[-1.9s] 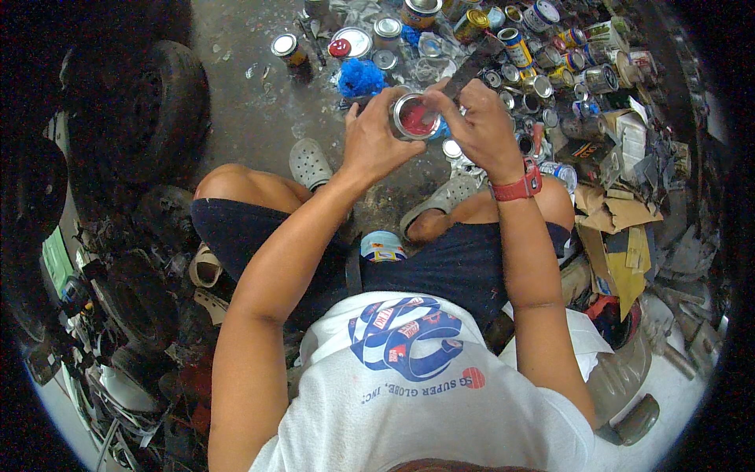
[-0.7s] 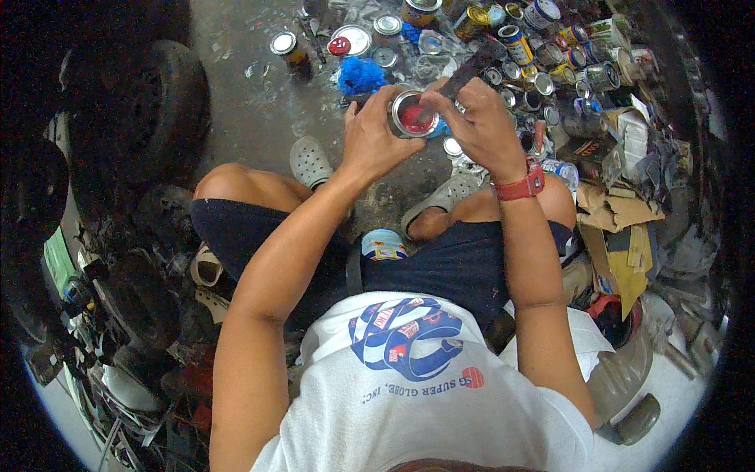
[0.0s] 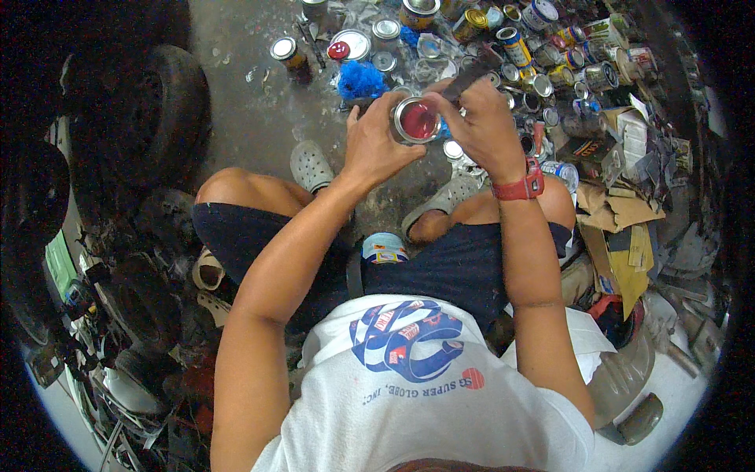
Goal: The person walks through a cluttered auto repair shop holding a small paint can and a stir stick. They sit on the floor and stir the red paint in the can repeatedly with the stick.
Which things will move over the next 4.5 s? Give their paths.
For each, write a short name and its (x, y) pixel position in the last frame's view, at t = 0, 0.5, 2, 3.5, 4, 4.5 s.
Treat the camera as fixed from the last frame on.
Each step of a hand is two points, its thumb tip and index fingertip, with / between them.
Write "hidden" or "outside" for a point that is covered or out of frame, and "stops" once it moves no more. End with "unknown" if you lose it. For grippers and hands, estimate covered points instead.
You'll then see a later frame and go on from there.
flat metal stir stick: (460, 84) (453, 82) (457, 100) (452, 98) stops
right hand: (421, 102)/(439, 103) (422, 107)/(423, 101) stops

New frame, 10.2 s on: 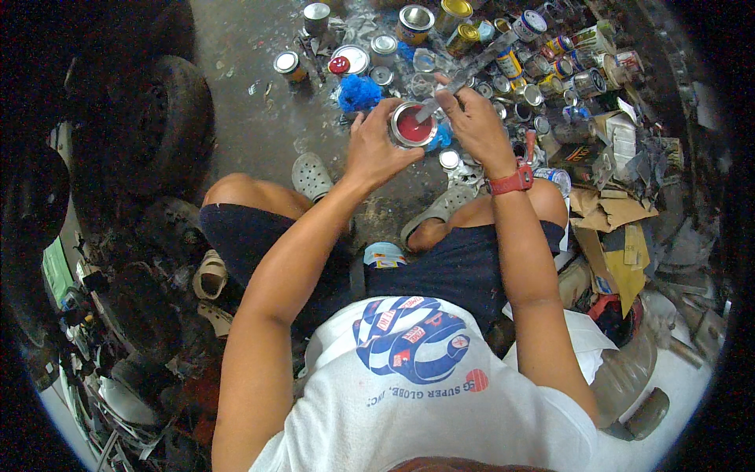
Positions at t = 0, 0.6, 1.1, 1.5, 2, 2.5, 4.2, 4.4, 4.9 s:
right hand: (435, 92)/(439, 82) (545, 220)/(562, 196) (535, 245)/(547, 237) (528, 268)/(536, 268) (534, 261)/(549, 262) (529, 269)/(547, 264) (539, 261)/(548, 261) (541, 261)/(550, 261) (544, 258)/(552, 256)

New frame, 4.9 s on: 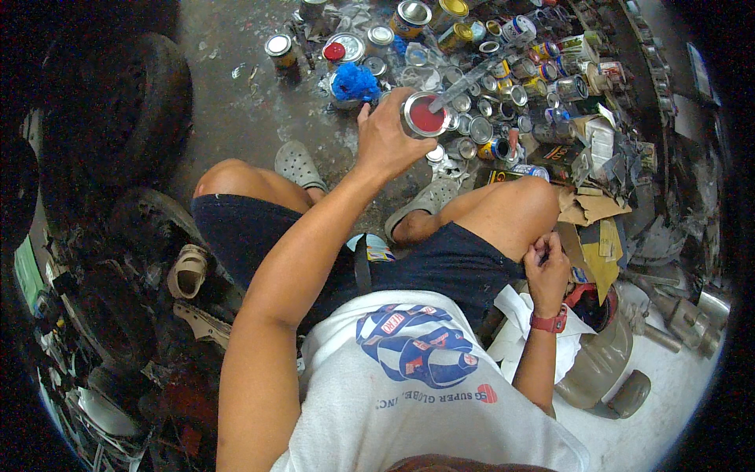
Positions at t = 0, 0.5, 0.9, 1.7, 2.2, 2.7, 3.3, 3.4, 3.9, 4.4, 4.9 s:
small metal can of red paint: (425, 114) (423, 117) (423, 117) (424, 117) (412, 111) (407, 115) stops
flat metal stir stick: (474, 73) (473, 77) (472, 76) (475, 78) (455, 73) (458, 100) (459, 95) (452, 84) stops
left hand: (433, 141)/(413, 93) (432, 141)/(412, 96) (432, 141)/(412, 95) (431, 144)/(413, 95) (420, 137)/(403, 90) (413, 137)/(398, 92) stops
right hand: (534, 249)/(542, 247) (526, 250)/(537, 247) (536, 248)/(543, 245) (521, 211)/(529, 207) (441, 78)/(433, 77) (426, 100)/(427, 100) (426, 99)/(431, 104) (425, 99)/(433, 105) (427, 97)/(429, 98) stops

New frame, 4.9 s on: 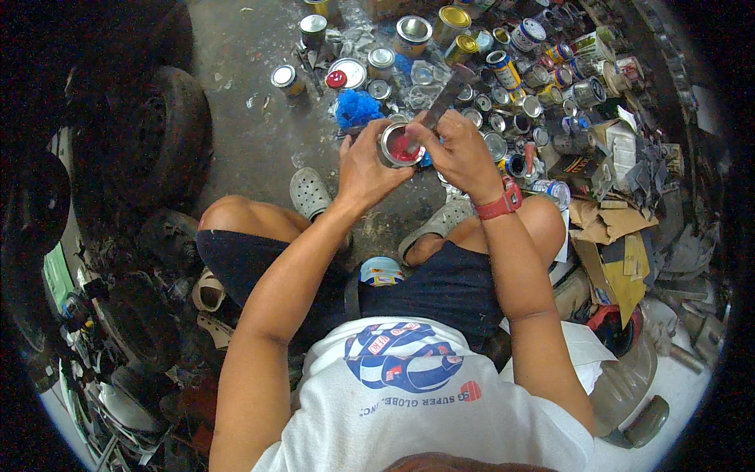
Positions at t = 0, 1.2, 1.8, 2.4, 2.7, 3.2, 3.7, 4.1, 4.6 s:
flat metal stir stick: (439, 106) (445, 120) (438, 108) (441, 119) (448, 121) (447, 123) (445, 122) (434, 109) (435, 111)

